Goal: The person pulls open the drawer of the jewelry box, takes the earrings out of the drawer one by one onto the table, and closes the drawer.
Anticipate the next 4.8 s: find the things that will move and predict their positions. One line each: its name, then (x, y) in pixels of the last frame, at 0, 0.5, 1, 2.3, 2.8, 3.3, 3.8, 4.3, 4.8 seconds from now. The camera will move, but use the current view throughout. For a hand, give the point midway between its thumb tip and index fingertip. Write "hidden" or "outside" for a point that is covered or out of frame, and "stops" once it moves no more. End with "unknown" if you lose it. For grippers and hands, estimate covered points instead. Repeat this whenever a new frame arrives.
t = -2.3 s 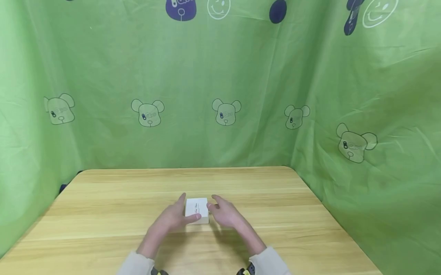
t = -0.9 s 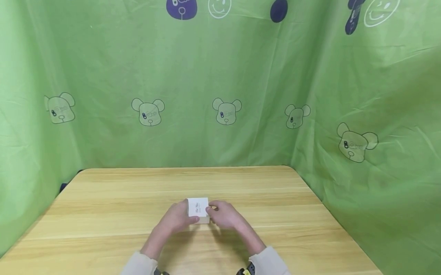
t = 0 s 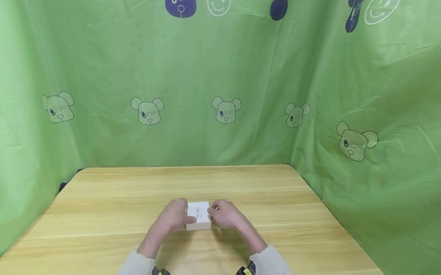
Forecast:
left hand: (203, 215) (202, 215) (210, 206) (215, 212) stops

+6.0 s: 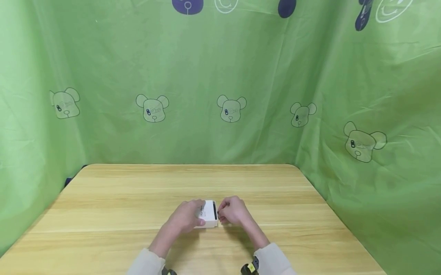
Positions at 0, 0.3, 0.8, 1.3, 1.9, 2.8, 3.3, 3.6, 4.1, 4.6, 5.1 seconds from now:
right hand: (230, 212) (231, 212) (231, 212) (233, 211) (236, 211) (241, 211) (241, 212) (242, 212) (240, 210) (240, 207) (237, 202)

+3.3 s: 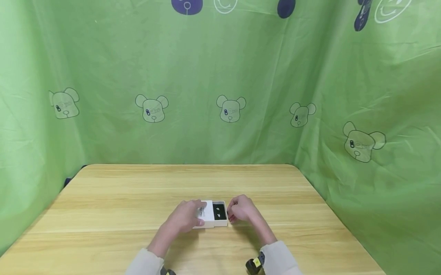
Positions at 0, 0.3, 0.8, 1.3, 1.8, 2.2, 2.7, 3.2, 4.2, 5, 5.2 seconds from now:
right hand: (240, 212) (241, 212) (240, 210) (239, 207) (237, 202) (234, 201) (228, 205) (227, 209) (230, 214) stops

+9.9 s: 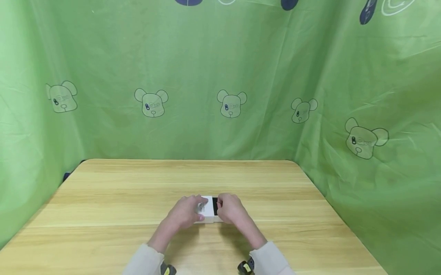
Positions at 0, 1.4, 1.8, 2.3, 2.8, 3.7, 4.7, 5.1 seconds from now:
small star earring: hidden (226, 200) (233, 199) (239, 201) (241, 202) (244, 203) stops
right hand: (233, 210) (237, 198) (244, 196) (251, 197) (254, 198) stops

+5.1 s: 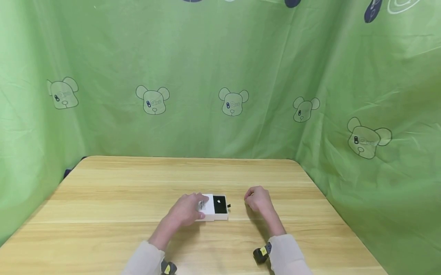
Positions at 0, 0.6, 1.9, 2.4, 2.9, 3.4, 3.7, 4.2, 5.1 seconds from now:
right hand: (256, 199) (256, 199) (244, 194) (240, 193) (236, 194) (230, 197) (228, 199) stops

